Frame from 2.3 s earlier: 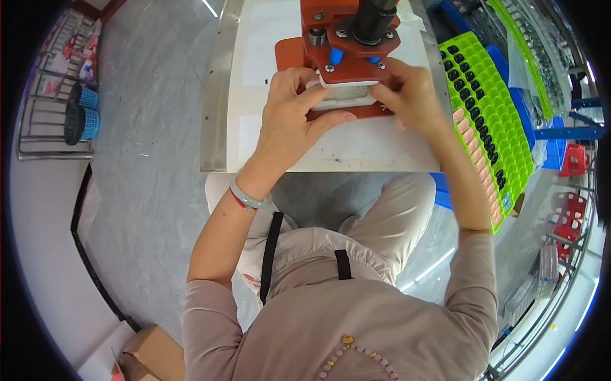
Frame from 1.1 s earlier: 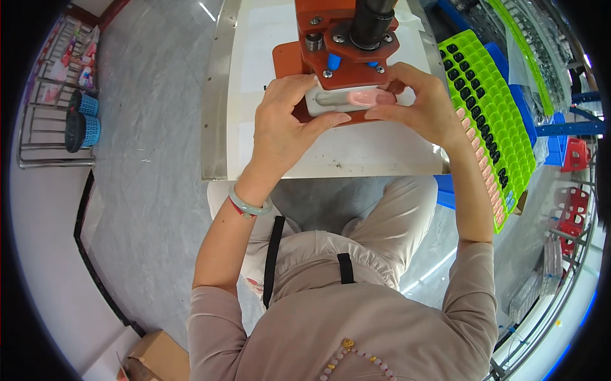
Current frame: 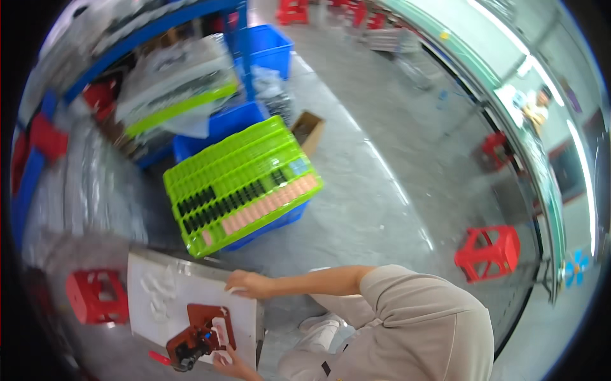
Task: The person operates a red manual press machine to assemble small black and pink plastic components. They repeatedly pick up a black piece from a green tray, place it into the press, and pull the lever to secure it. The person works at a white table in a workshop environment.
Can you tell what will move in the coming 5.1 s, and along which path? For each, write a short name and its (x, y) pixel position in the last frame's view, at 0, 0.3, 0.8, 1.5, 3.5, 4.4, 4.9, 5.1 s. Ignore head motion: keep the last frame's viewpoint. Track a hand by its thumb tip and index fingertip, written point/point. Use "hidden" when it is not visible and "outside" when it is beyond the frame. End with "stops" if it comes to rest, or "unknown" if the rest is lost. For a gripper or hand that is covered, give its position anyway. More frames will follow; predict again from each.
small pink and black part: hidden hidden hidden (522, 110) (530, 329) hidden hidden hidden
left hand: (227, 348)/(218, 354) (251, 322)/(240, 323) (390, 188)/(376, 199) (513, 119)/(511, 110) (516, 331)/(517, 322) outside unknown
right hand: (233, 299)/(224, 292) (400, 279)/(401, 280) (455, 312)/(454, 314) (505, 254)/(504, 255) (377, 233)/(375, 232) outside (142, 361)/(145, 362) (90, 342)/(92, 343)

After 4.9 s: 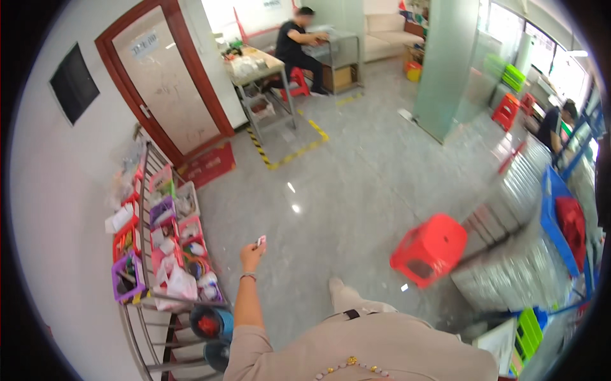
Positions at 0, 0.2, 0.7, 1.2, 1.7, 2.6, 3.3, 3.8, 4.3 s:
small pink and black part: (262, 244) (271, 172) (264, 67) (259, 45) hidden hidden hidden hidden hidden
left hand: (265, 247)/(262, 257) (268, 181)/(268, 191) (264, 74)/(263, 80) (262, 47)/(257, 51) (265, 65)/(261, 67) (332, 54)/(332, 54) (395, 248)/(400, 255) (419, 318)/(419, 316) (452, 361)/(451, 358)
right hand: (422, 334)/(423, 338) (397, 253)/(398, 256) (369, 178)/(371, 183) (355, 99)/(356, 102) (353, 113)/(357, 114) (310, 165)/(309, 168) (259, 212)/(259, 211) (277, 321)/(277, 317) outside

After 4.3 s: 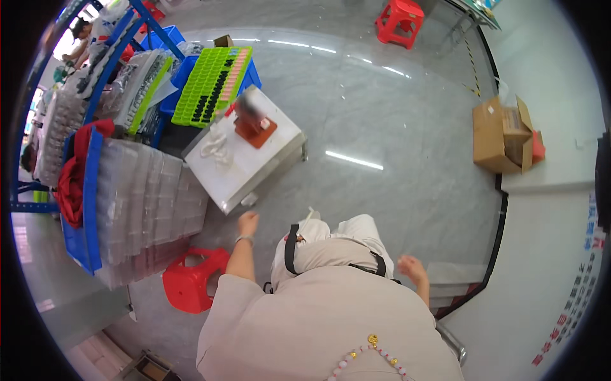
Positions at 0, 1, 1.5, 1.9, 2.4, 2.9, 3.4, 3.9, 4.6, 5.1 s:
pink oval plastic case insert: hidden hidden hidden (254, 122) (254, 122) (254, 122) (254, 122) (254, 122) (216, 98) (215, 99)
press lever with red grip: (231, 110) (231, 110) (231, 110) (226, 107) (251, 81) (243, 94) (224, 96) (224, 104) (224, 116) (224, 116)
left hand: (252, 219)/(250, 219) (295, 119)/(289, 140) (274, 116)/(268, 131) (264, 123)/(256, 134) (261, 122)/(254, 131) (260, 121)/(255, 130) (260, 124)/(255, 132) (261, 123)/(254, 133) (267, 134)/(257, 141) (274, 138)/(264, 150)
right hand: (403, 255)/(400, 255) (257, 68)/(260, 76) (222, 128)/(218, 139) (217, 123)/(213, 134) (235, 86)/(241, 83) (262, 81)/(259, 89) (213, 126)/(201, 135) (235, 110)/(227, 112) (215, 94)/(214, 96) (216, 96)/(214, 98)

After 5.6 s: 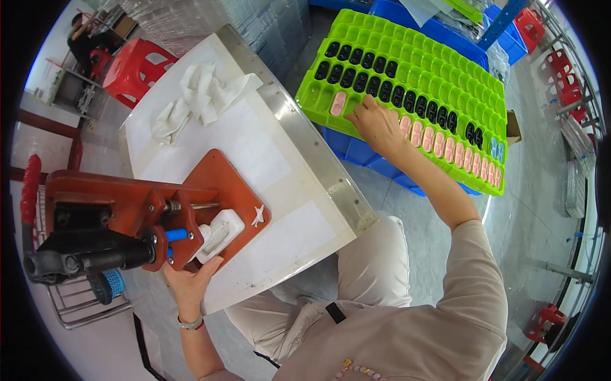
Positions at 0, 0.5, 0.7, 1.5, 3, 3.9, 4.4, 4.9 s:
pink oval plastic case insert: (338, 104) (339, 104) (338, 87) (212, 310) (219, 235) (219, 235) (219, 235) (232, 222)
press lever with red grip: (31, 190) (31, 190) hidden hidden (98, 349) hidden hidden (31, 189)
left hand: (218, 260)/(186, 233) (228, 254)/(205, 228) (230, 256)/(204, 229) (235, 302)/(221, 279) (233, 239)/(189, 223) (234, 239)/(200, 224) (231, 244)/(211, 229) (224, 251)/(195, 225)
right hand: (353, 120)/(360, 117) (349, 107)/(342, 107) (361, 93)/(347, 91) (278, 273)/(265, 289) unknown

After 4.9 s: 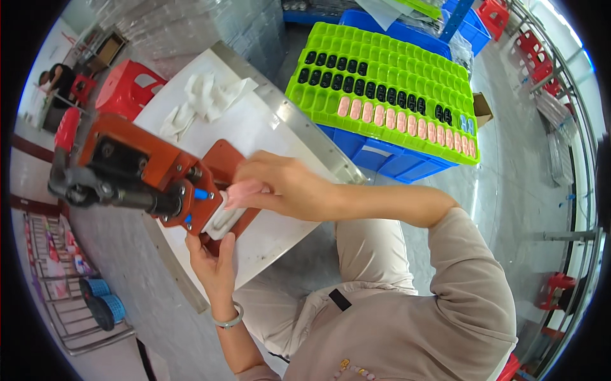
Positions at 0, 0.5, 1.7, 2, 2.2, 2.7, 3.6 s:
pink oval plastic case insert: (243, 192) hidden (332, 104) stops
black oval plastic case insert: (421, 106) (421, 106) (421, 106) (421, 106) (421, 106) (421, 106) (419, 86)
left hand: (231, 236)/(202, 213) (221, 235)/(201, 215) (209, 249)/(178, 239) (210, 254)/(178, 241) (208, 253)/(175, 239) (203, 261)/(167, 247) (208, 270)/(166, 270)
right hand: (243, 216)/(238, 195) (331, 112)/(329, 108) (427, 160)/(432, 148) (432, 159)/(433, 148) (431, 162)/(432, 150) (432, 148)/(435, 134) (425, 95)/(427, 91)

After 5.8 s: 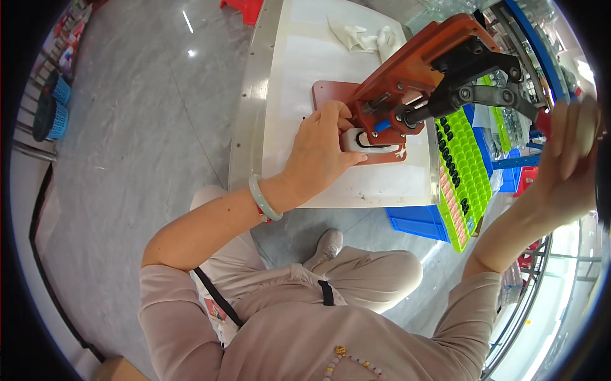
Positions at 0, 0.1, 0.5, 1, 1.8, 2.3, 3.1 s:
black oval plastic case insert: (372, 141) (372, 141) (372, 141) (372, 141) (361, 138) (467, 202) (452, 183)
press lever with red grip: (546, 124) (503, 140) (444, 102) outside outside stops
left hand: (361, 156)/(346, 118) (363, 156)/(348, 117) (364, 159)/(351, 124) (361, 161)/(352, 130) (338, 153)/(334, 127) (331, 152)/(332, 117) (328, 155)/(338, 120)

